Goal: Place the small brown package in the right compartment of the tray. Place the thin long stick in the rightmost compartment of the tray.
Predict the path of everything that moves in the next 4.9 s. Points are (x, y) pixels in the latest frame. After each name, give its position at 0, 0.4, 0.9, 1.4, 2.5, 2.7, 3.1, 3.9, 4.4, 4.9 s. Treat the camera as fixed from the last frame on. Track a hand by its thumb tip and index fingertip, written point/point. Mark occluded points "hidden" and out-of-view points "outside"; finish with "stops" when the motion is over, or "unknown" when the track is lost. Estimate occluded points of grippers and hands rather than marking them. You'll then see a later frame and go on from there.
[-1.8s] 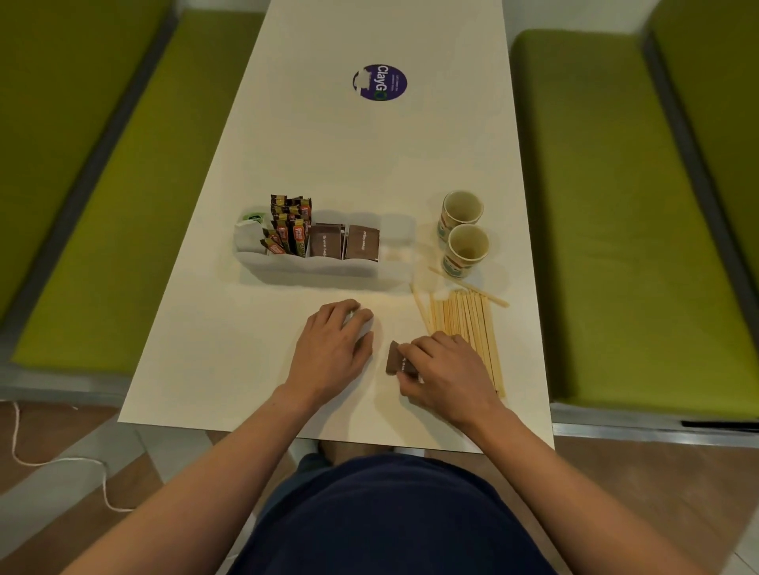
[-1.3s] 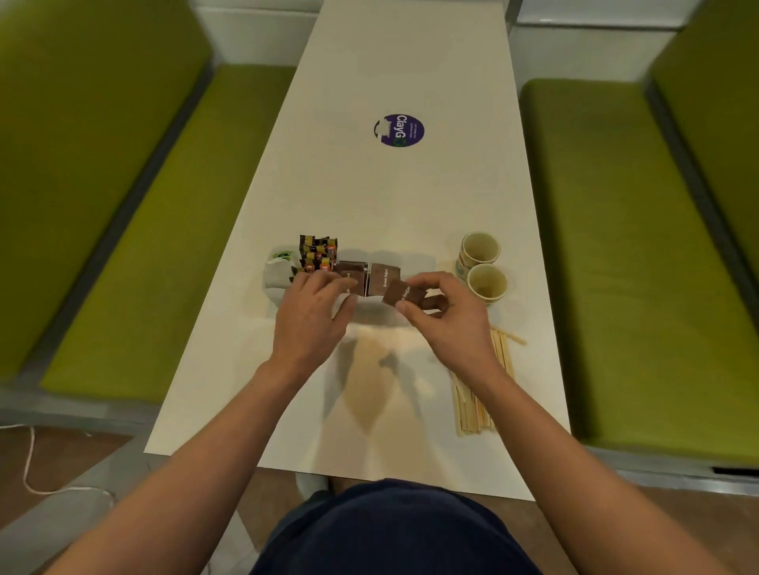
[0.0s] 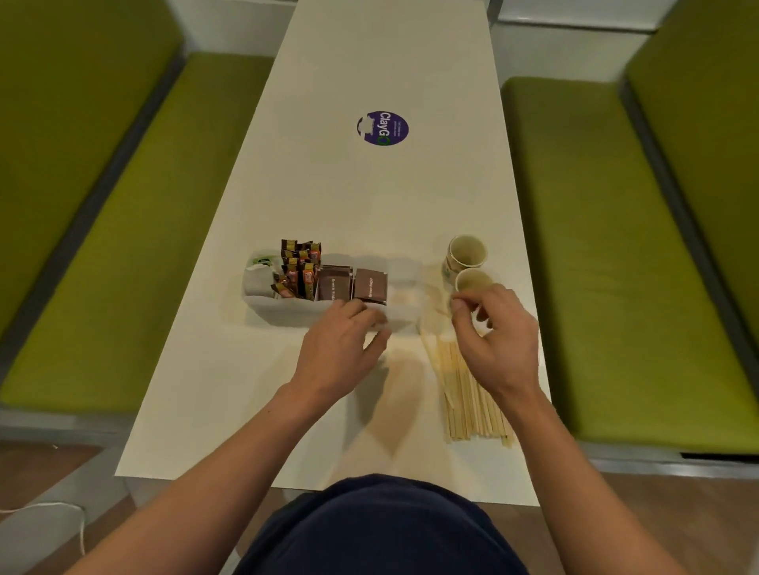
small bunch of wooden stirrers: hidden hidden hidden (434, 393) (412, 389) (409, 387) (403, 372) (400, 263) stops
thin wooden stirrer: hidden (476, 326) (488, 347) (482, 359) (472, 350) (470, 341) (484, 308) (446, 212) (424, 242) (416, 251)
left hand: (386, 326)/(382, 322) (451, 354)/(427, 345) (467, 351)/(436, 339) (454, 359)/(431, 340) (419, 362)/(421, 354) (416, 359)/(416, 353) (412, 343)/(411, 338) (403, 238)/(401, 237) (396, 252)/(392, 246) (390, 250)/(395, 248)
right hand: (462, 303)/(457, 300) (496, 330)/(488, 321) (488, 334)/(486, 332) (480, 345)/(474, 346) (480, 340)/(476, 348) (479, 334)/(476, 339) (491, 305)/(484, 306) (464, 207)/(459, 205) (427, 231)/(422, 236) (416, 247)/(416, 264)

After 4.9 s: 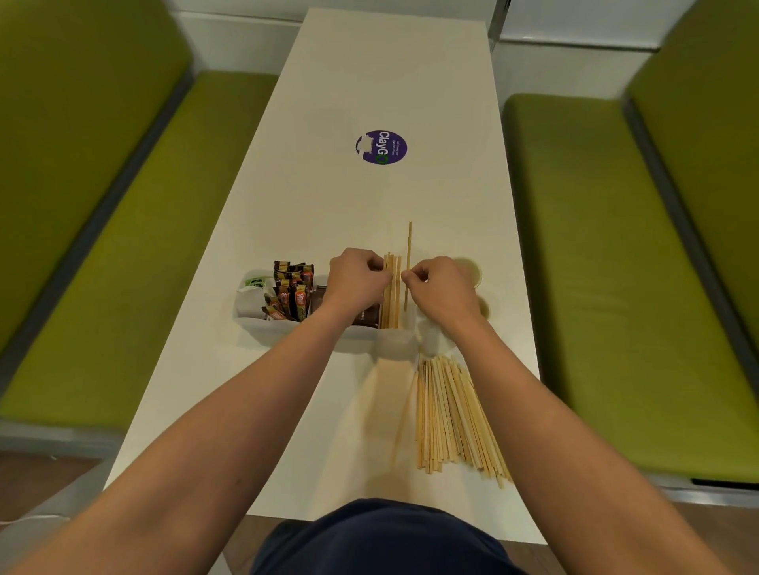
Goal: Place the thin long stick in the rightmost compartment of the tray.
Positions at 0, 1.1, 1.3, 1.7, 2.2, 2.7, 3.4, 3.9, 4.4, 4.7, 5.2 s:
thin wooden stirrer: (408, 274) (408, 292) (408, 292) (408, 292) (408, 292) (408, 292) hidden hidden hidden hidden hidden
small bunch of wooden stirrers: hidden hidden hidden (424, 415) (412, 402) (405, 363) (392, 287) (391, 291) (393, 291) (393, 291) hidden
small bunch of wooden stirrers: hidden hidden hidden (491, 426) (493, 412) (496, 382) (437, 249) (414, 283) (404, 291) (406, 292) hidden
left hand: (382, 273)/(386, 270) (429, 388)/(409, 388) (447, 395)/(414, 388) (428, 394)/(424, 395) (415, 385)/(414, 389) (404, 349)/(404, 352) (391, 279)/(391, 278) (392, 287)/(385, 282) (384, 272)/(383, 270) (378, 275)/(372, 265) (439, 389)/(418, 393)
right hand: (407, 270)/(408, 286) (495, 412)/(505, 399) (491, 406)/(497, 397) (480, 394)/(482, 396) (489, 386)/(485, 390) (496, 366)/(492, 369) (446, 239)/(440, 239) (417, 273)/(415, 276) (418, 280)/(415, 284) (432, 284)/(426, 281) (467, 392)/(485, 383)

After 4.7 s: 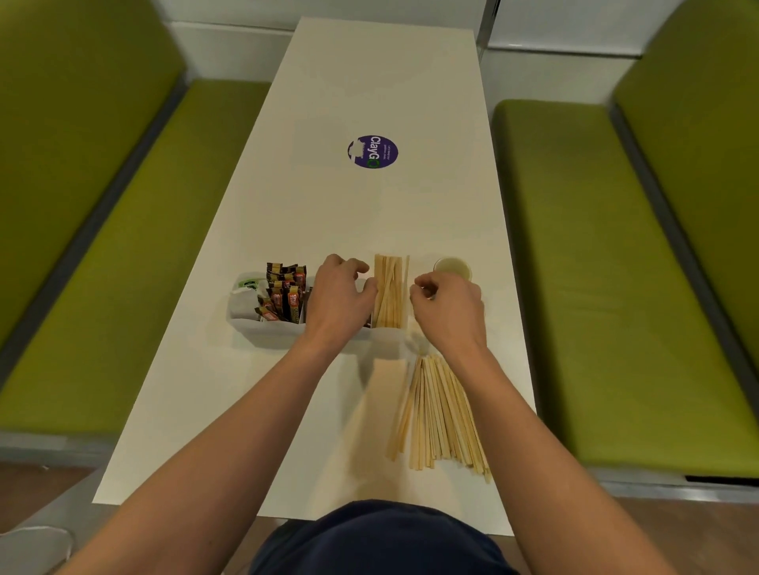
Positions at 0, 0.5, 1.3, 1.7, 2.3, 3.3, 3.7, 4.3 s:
small bunch of wooden stirrers: hidden hidden (416, 404) (418, 392) (385, 287) (382, 291) hidden hidden
small bunch of wooden stirrers: hidden hidden (474, 411) (483, 407) (446, 280) (396, 292) hidden hidden
left hand: (369, 275)/(364, 266) (431, 387)/(411, 391) (419, 387)/(422, 391) (423, 375)/(423, 381) (388, 275)/(387, 276) (379, 281)/(371, 271) (375, 281)/(366, 271) (415, 352)/(407, 354)
right hand: (422, 283)/(417, 280) (459, 389)/(477, 380) (465, 376)/(463, 384) (471, 371)/(470, 379) (455, 257)/(451, 261) (413, 279)/(415, 276) (425, 289)/(414, 278) (459, 338)/(459, 336)

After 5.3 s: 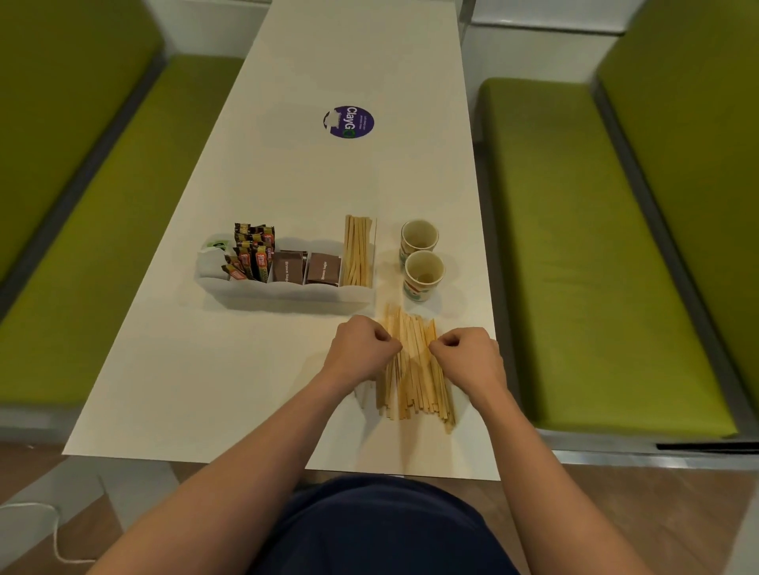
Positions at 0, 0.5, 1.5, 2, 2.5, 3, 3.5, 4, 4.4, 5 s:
small bunch of wooden stirrers: (395, 356) (345, 228) (351, 251) hidden hidden hidden hidden hidden hidden hidden
small bunch of wooden stirrers: (435, 369) (412, 303) (366, 249) (367, 246) hidden hidden hidden hidden hidden hidden
small bunch of wooden stirrers: hidden hidden hidden hidden hidden (395, 360) (354, 238) (351, 247) (349, 250) hidden
small bunch of wooden stirrers: hidden hidden hidden hidden hidden (434, 360) (417, 302) (390, 222) (371, 235) (366, 250)
left hand: (392, 344)/(391, 356) (343, 221)/(346, 231) (347, 249)/(339, 263) (355, 263)/(352, 270) (416, 353)/(393, 358) (396, 349)/(396, 361) (355, 240)/(356, 248) (346, 245)/(347, 254) (348, 243)/(337, 257) (337, 248)/(333, 263)
right hand: (435, 342)/(432, 351) (422, 282)/(414, 281) (378, 241)/(371, 254) (399, 255)/(393, 255) (425, 347)/(437, 343) (436, 339)/(430, 347) (422, 282)/(415, 283) (396, 210)/(393, 213) (379, 227)/(376, 233) (372, 245)/(371, 262)

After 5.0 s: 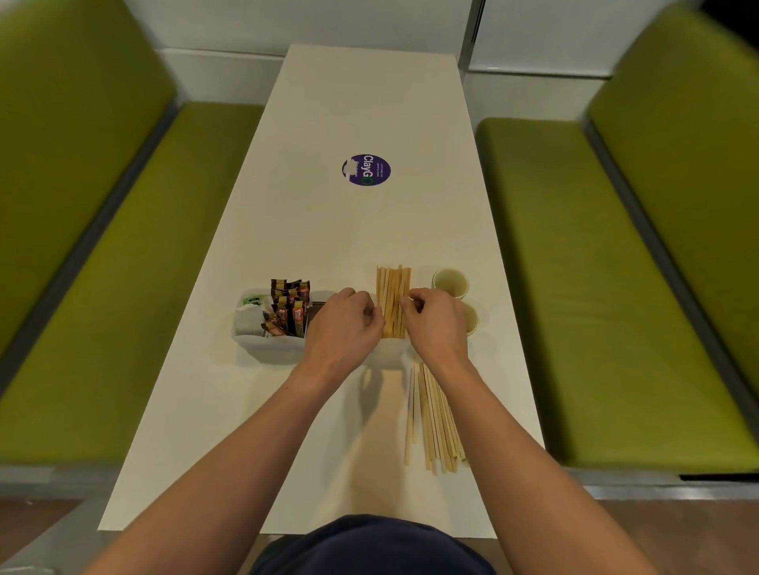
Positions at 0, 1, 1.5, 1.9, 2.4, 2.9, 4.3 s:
small bunch of wooden stirrers: hidden (441, 418) (434, 411) (388, 300) (391, 301) (385, 302) hidden
small bunch of wooden stirrers: hidden (469, 416) (470, 413) (463, 375) (438, 289) (404, 297) hidden
left hand: (376, 303)/(371, 317) (445, 409)/(437, 419) (435, 398)/(434, 411) (387, 304)/(389, 311) (385, 306)/(386, 312) (385, 306)/(375, 314) (443, 406)/(432, 419)
right hand: (408, 298)/(407, 314) (469, 402)/(468, 408) (470, 393)/(463, 397) (465, 363)/(460, 366) (443, 284)/(438, 290) (408, 293)/(403, 301) (463, 394)/(465, 404)

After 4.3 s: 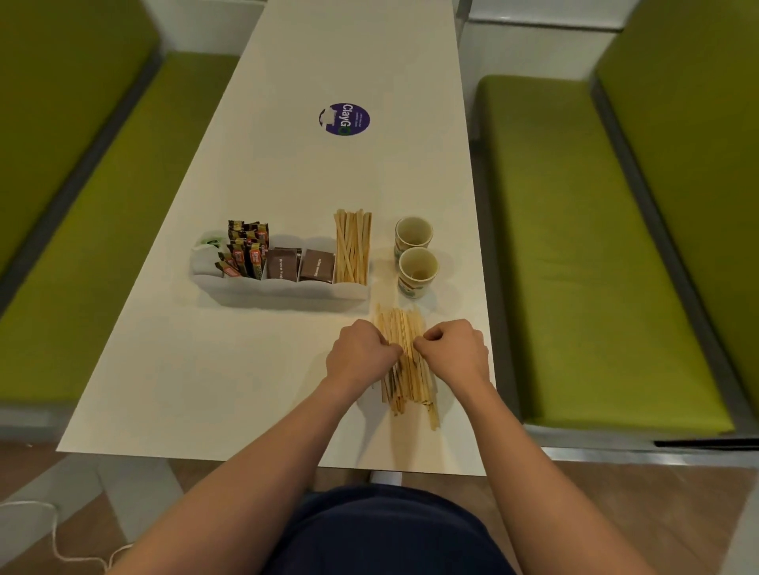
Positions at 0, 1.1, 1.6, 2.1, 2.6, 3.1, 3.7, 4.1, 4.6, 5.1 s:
small bunch of wooden stirrers: (395, 362) (338, 222) (342, 243) (341, 247) hidden hidden hidden hidden hidden hidden
small bunch of wooden stirrers: (420, 360) (413, 302) (391, 208) (363, 238) (361, 247) hidden hidden hidden hidden hidden
small bunch of wooden stirrers: hidden hidden hidden hidden hidden hidden (391, 361) (380, 352) (343, 219) (346, 241)
small bunch of wooden stirrers: hidden hidden hidden hidden hidden hidden (422, 362) (429, 356) (409, 297) (388, 213)
left hand: (397, 350)/(385, 362) (334, 224)/(338, 229) (336, 245)/(339, 251) (337, 241)/(328, 244) (334, 234)/(331, 233) (358, 282)/(357, 279) (399, 348)/(387, 351) (381, 343)/(382, 352) (338, 220)/(340, 226) (346, 244)/(344, 245)
right hand: (419, 340)/(421, 350) (411, 289)/(408, 296) (393, 192)/(390, 196) (367, 228)/(365, 236) (370, 248)/(371, 272) (405, 294)/(401, 290) (422, 347)/(424, 349) (425, 335)/(422, 339) (415, 282)/(410, 283) (394, 202)/(392, 203)

